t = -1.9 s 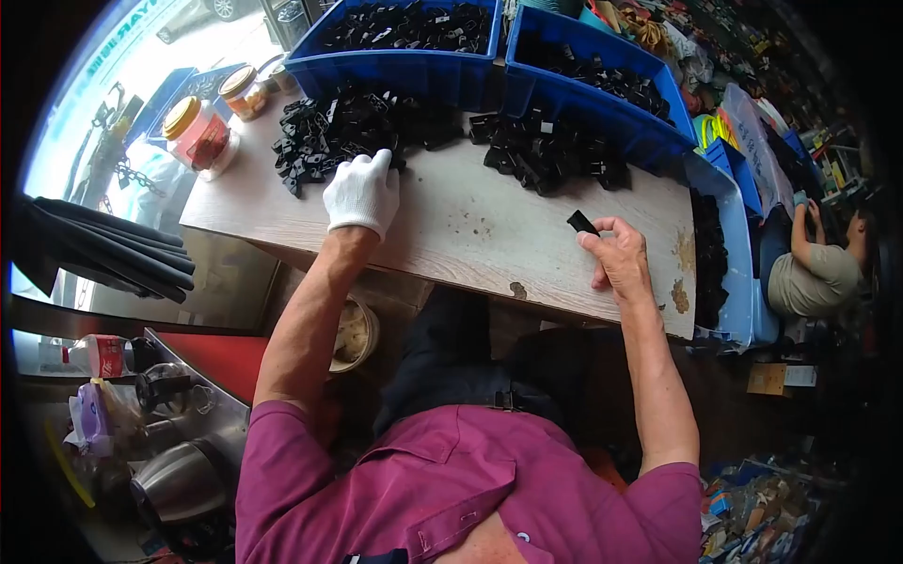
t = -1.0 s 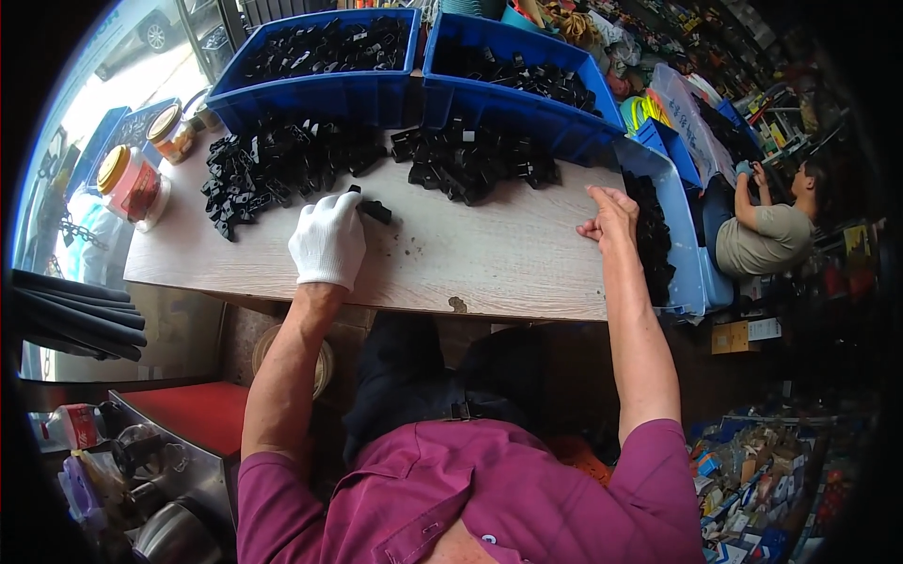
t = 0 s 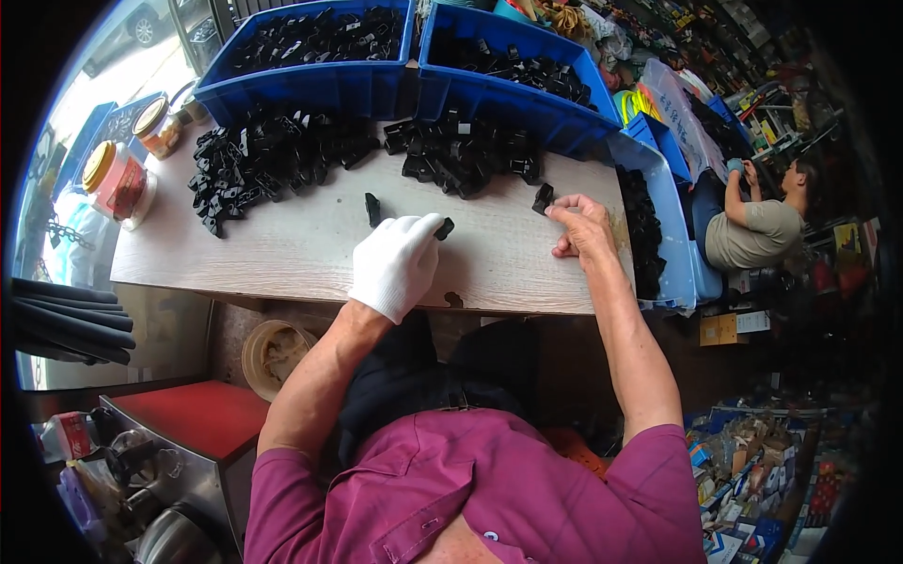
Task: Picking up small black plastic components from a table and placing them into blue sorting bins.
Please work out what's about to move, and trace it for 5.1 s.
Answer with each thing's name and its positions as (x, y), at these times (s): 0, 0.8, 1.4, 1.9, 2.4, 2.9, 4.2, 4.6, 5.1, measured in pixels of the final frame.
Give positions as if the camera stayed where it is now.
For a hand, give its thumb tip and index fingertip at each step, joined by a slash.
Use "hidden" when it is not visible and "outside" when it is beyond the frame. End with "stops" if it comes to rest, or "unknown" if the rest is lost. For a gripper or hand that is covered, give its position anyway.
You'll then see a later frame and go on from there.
small black plastic insert: (372, 209) (372, 209) (372, 209) (372, 209) (368, 199) (417, 210) (444, 218) (476, 214) hidden
black plastic clip: (543, 199) (529, 195) (509, 229) (513, 232) (525, 211) hidden hidden hidden hidden
black plastic clip: hidden hidden hidden hidden hidden hidden (521, 208) (509, 220) (517, 236)
left hand: (429, 238)/(439, 217) (439, 232)/(447, 215) (486, 230)/(504, 219) (493, 245)/(504, 231) (374, 202)/(359, 207) (406, 219)/(407, 203) (434, 230)/(438, 209) (463, 224)/(472, 205) (489, 240)/(507, 228)
right hand: (549, 210)/(554, 206) (529, 212)/(536, 195) (510, 242)/(505, 225) (513, 243)/(506, 228) (525, 221)/(532, 216) (566, 170)/(570, 179) (512, 216)/(529, 221) (509, 235)/(514, 227) (504, 247)/(500, 233)

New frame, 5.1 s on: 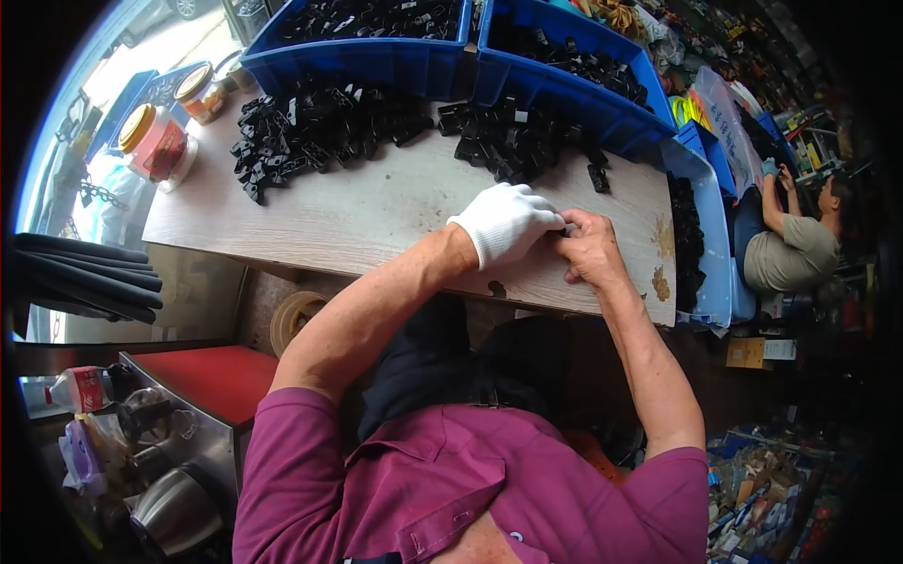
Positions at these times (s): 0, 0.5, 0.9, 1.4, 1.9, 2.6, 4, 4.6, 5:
black plastic clip: (564, 230) (559, 231) (549, 219) (568, 210) hidden hidden hidden hidden hidden
small black plastic insert: hidden hidden hidden (436, 172) (450, 179) (470, 191) hidden hidden hidden
black plastic clip: (598, 179) (598, 179) (598, 179) (598, 179) (598, 179) (599, 181) (539, 221) (552, 216) hidden
left hand: (536, 231)/(555, 221) (533, 236)/(552, 219) (384, 130)/(398, 111) (439, 184)/(447, 179) (432, 213)/(453, 188) (470, 204)/(471, 180) (512, 229)/(528, 215) (401, 146)/(405, 136) (413, 148)/(416, 145)
right hand: (550, 239)/(547, 224) (549, 239)/(547, 223) (545, 230)/(553, 221) (566, 216)/(571, 214) (620, 178)/(628, 185) (596, 190)/(599, 198) (527, 234)/(520, 214) (545, 222)/(553, 214) (663, 189)/(666, 194)

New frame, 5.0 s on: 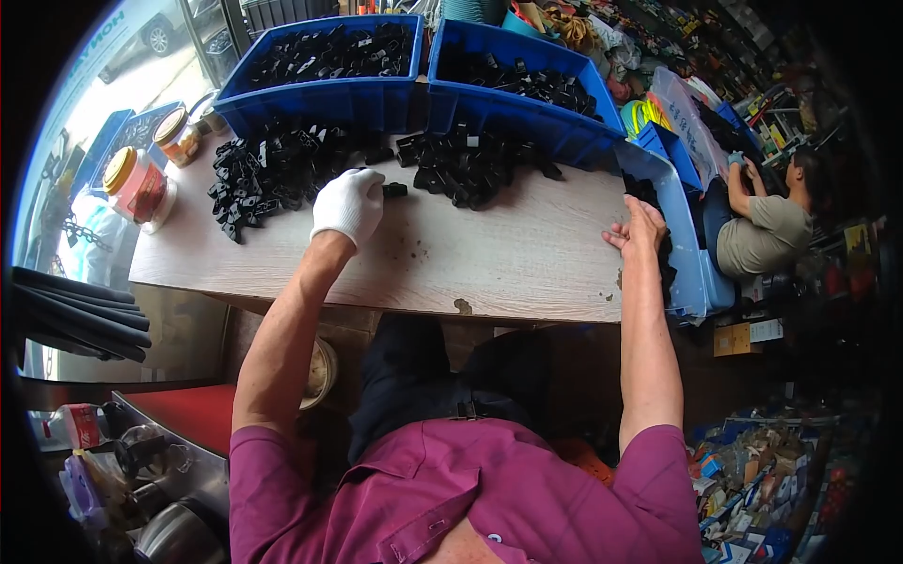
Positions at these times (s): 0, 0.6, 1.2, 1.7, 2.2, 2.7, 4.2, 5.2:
small black plastic insert: (394, 190) (411, 206) (405, 190) (438, 215) (494, 237) hidden hidden hidden
black plastic clip: (550, 171) (544, 170) (539, 197) (514, 219) (501, 239) (507, 242) (507, 230) hidden
left hand: (376, 182)/(378, 178) (397, 214)/(405, 200) (397, 199)/(400, 187) (426, 223)/(432, 204) (482, 237)/(498, 225) (487, 242)/(507, 232) (373, 174)/(355, 174) (442, 229)/(452, 207)
right hand: (620, 193)/(624, 197) (545, 167)/(551, 172) (541, 204)/(552, 199) (516, 229)/(523, 219) (502, 250)/(502, 238) (503, 252)/(500, 237) (504, 239)/(512, 232) (536, 185)/(549, 172)

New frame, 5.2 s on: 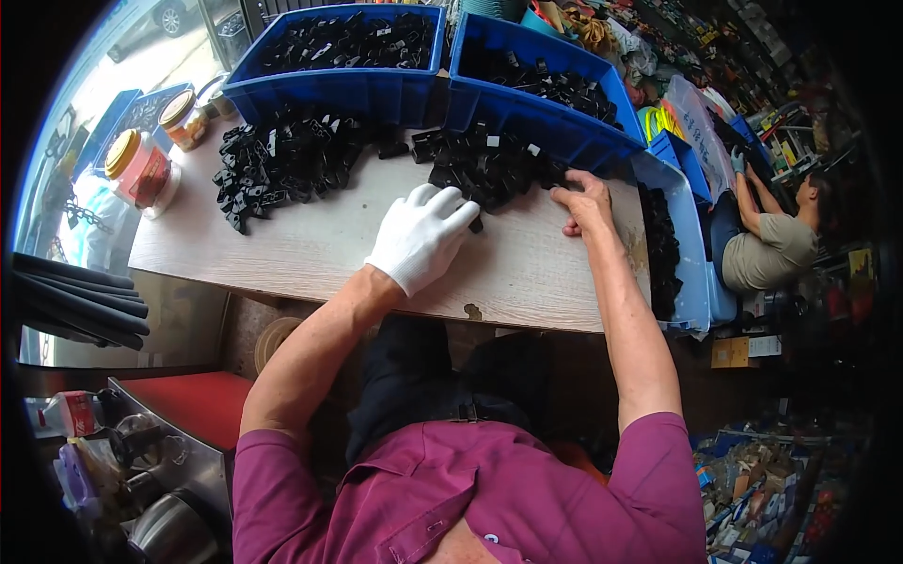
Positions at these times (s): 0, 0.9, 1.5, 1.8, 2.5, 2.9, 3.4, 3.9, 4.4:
small black plastic insert: (476, 223) (453, 216) (437, 212) (454, 208) (457, 214) hidden hidden hidden hidden
black plastic clip: (562, 182) (542, 229) (523, 243) (518, 241) (507, 234) (512, 244) (516, 248) (527, 236) hidden
left hand: (455, 230)/(467, 208) (481, 230)/(492, 207) (500, 234)/(500, 223) (441, 219)/(444, 206) (445, 221)/(454, 207) (493, 240)/(508, 230) (491, 261)/(507, 243) (416, 173)/(424, 152) (389, 160)/(384, 160)
right hand: (552, 190)/(565, 177) (544, 218)/(551, 237) (532, 219)/(530, 233) (521, 247)/(530, 227) (515, 250)/(520, 237) (518, 256)/(517, 243) (516, 261)/(512, 243) (525, 249)/(534, 242) (614, 195)/(616, 204)

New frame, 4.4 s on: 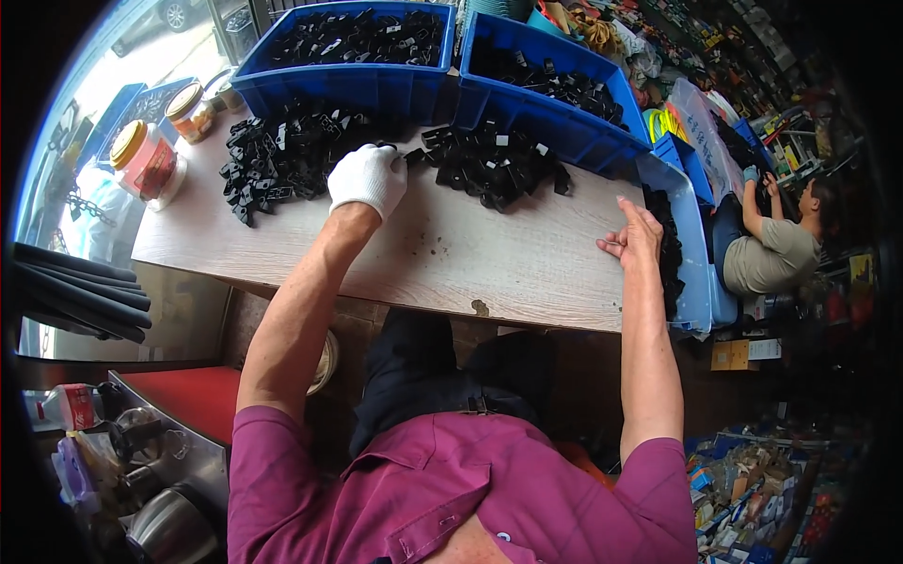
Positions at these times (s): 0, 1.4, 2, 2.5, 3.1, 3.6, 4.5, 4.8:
small black plastic insert: (412, 157) (511, 211) hidden hidden hidden hidden hidden hidden
black plastic clip: (563, 182) (522, 223) (507, 232) (499, 230) hidden hidden hidden hidden
small black plastic insert: hidden (377, 152) (377, 152) (377, 152) (397, 168) (414, 182) (470, 223) (517, 231)
black plastic clip: hidden hidden hidden hidden hidden (550, 170) (556, 203) (529, 241)
left hand: (396, 157)/(391, 157) (499, 218)/(503, 198) (482, 244)/(497, 230) (427, 185)/(440, 169) (411, 172)/(411, 170) (398, 195)/(408, 181) (457, 232)/(464, 209) (502, 237)/(515, 221)
right hand: (618, 195)/(620, 204) (507, 231)/(513, 230) (500, 245)/(498, 227) (501, 241)/(509, 230) (586, 196)/(595, 186) (544, 179)/(548, 162) (551, 215)/(559, 209) (530, 250)/(534, 239)

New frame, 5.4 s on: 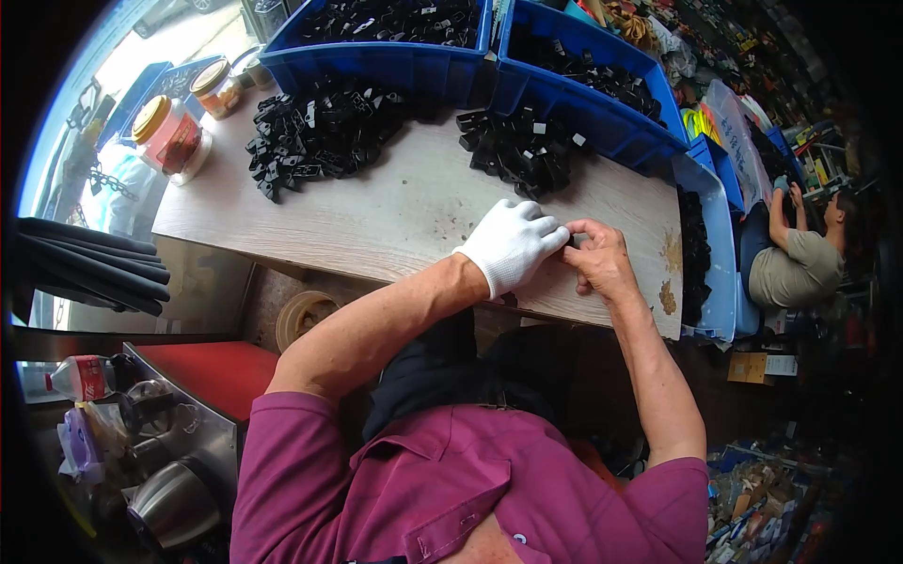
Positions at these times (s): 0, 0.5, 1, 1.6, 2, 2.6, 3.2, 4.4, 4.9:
black plastic clip: (571, 241) (560, 231) (566, 229) (568, 227) (625, 199) hidden hidden hidden hidden
small black plastic insert: hidden hidden (437, 146) (448, 151) (449, 168) (477, 187) (470, 176) hidden hidden
black plastic clip: hidden hidden hidden hidden hidden (559, 173) (562, 220) (567, 235) (571, 221)
left hand: (541, 251)/(561, 233) (433, 123)/(440, 108) (428, 170)/(437, 152) (425, 166)/(452, 156) (436, 170)/(447, 160) (459, 192)/(475, 179) (458, 185)/(469, 169) (541, 243)/(561, 228) (445, 167)/(455, 151)
right hand: (563, 250)/(560, 235) (557, 242)/(567, 233) (561, 238)/(571, 235) (565, 235)/(573, 232) (625, 206)/(629, 212) (562, 166)/(565, 174) (571, 229)/(578, 228) (569, 248)/(564, 232) (569, 235)/(577, 230)

